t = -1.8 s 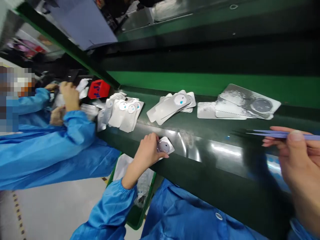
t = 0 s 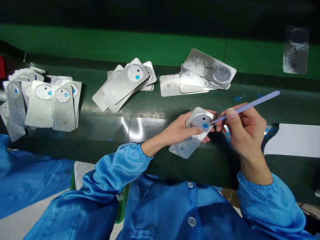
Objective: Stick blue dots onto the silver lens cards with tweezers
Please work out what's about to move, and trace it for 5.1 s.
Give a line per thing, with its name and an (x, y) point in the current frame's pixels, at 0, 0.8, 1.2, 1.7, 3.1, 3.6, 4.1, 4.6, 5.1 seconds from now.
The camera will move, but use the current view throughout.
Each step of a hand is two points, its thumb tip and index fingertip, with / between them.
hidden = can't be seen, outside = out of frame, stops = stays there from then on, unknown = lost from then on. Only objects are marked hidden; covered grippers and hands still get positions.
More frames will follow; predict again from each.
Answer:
purple tweezers: (245, 108) (228, 107) (221, 107) (223, 108) hidden (253, 100) (258, 103) (240, 112) (252, 105)
silver lens card: (191, 133) (194, 127) (195, 128) (195, 128) (53, 108) (56, 109) stops
silver lens card: (296, 50) (296, 50) (296, 50) (296, 50) (296, 50) (296, 50) outside (243, 100) (195, 135)
small blue dot sticker: (206, 125) (201, 115) (201, 115) (202, 116) (52, 97) (58, 95) stops
left hand: (211, 133)/(217, 113) (207, 122)/(207, 99) (207, 120)/(206, 97) (208, 123)/(207, 100) (45, 89)/(17, 70) (196, 47)/(200, 25) (219, 22)/outside (216, 87)/(219, 65) (219, 128)/(218, 112)

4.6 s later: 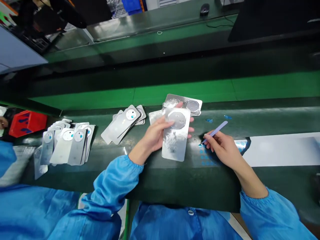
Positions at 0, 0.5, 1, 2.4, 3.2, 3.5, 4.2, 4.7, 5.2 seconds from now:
purple tweezers: (214, 133) (209, 129) (208, 130) (203, 135) (204, 133) (201, 144) (204, 141) (205, 139) (205, 134)
silver lens card: (176, 134) (176, 156) (179, 154) (184, 152) (183, 153) (160, 152) (76, 146) (80, 138) (87, 136)
small blue dot sticker: hidden (187, 145) (187, 145) hidden hidden hidden (82, 137) (84, 129) (91, 127)
left hand: (178, 122)/(184, 104) (192, 149)/(195, 135) (193, 151)/(195, 137) (190, 146)/(191, 128) (189, 146)/(194, 142) (165, 144)/(172, 136) (75, 136)/(73, 123) (73, 128)/(71, 117) (152, 115)/(157, 108)
right hand: (204, 135)/(203, 139) (197, 133)/(197, 137) (195, 134)/(197, 138) (187, 140)/(191, 141) (193, 139)/(195, 137) (194, 143)/(197, 140) (195, 143)/(198, 140) (192, 144)/(196, 141) (198, 134)/(193, 134)

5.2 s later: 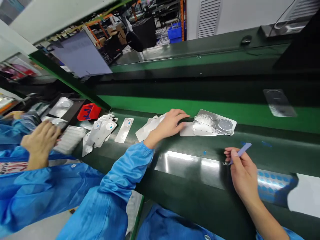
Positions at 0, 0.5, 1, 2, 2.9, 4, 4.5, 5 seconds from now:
purple tweezers: (239, 153) (262, 151) (252, 161) (240, 147) hidden (233, 151) (229, 152) (242, 156)
silver lens card: (215, 122) (220, 119) (204, 152) (204, 165) (207, 162) (210, 165) (209, 165) (129, 132)
small blue dot sticker: hidden hidden hidden (216, 160) (215, 153) hidden hidden hidden
left hand: (185, 123)/(189, 118) (218, 122)/(221, 115) (212, 155)/(212, 147) (221, 169)/(225, 154) (218, 160)/(222, 143) (221, 163)/(223, 144) (221, 167)/(220, 153) (135, 121)/(128, 116)
right hand: (231, 150)/(223, 150) (252, 146)/(243, 146) (239, 160)/(239, 166) (225, 147)/(229, 154) unknown

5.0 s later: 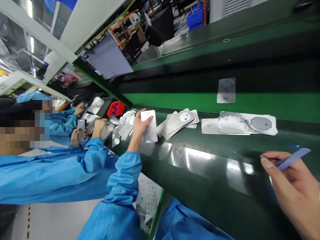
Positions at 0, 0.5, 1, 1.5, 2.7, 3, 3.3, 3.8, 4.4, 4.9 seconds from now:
purple tweezers: (289, 161) (313, 159) (301, 168) (312, 168) (293, 145) (293, 145) (292, 146) (287, 147) (272, 152) (274, 151)
silver lens card: (149, 126) (144, 121) stops
silver lens card: (226, 90) (226, 90) (219, 85) (235, 79) (235, 165) (236, 166) (236, 166) (237, 160) (240, 164) (240, 164)
small blue dot sticker: hidden hidden hidden hidden (248, 158) (248, 158) (248, 159) (245, 150) (247, 151) (249, 153)
left hand: (154, 116)/(148, 110) (199, 95)/(201, 85) (217, 86)/(205, 75) (211, 60)/(222, 47) (259, 171)/(256, 161) (260, 172)/(257, 161) (261, 170)/(258, 162) (256, 159)/(257, 142) (257, 162)/(257, 143) (258, 163)/(253, 147)
right hand: (260, 158)/(261, 158) (294, 154)/(275, 153) (286, 165)/(281, 176) (295, 165)/(287, 176) (268, 144)/(269, 152) (267, 144)/(269, 152) (268, 143)/(270, 153) (263, 148)/(263, 146) (245, 152)/(247, 151) (247, 154)/(250, 154)

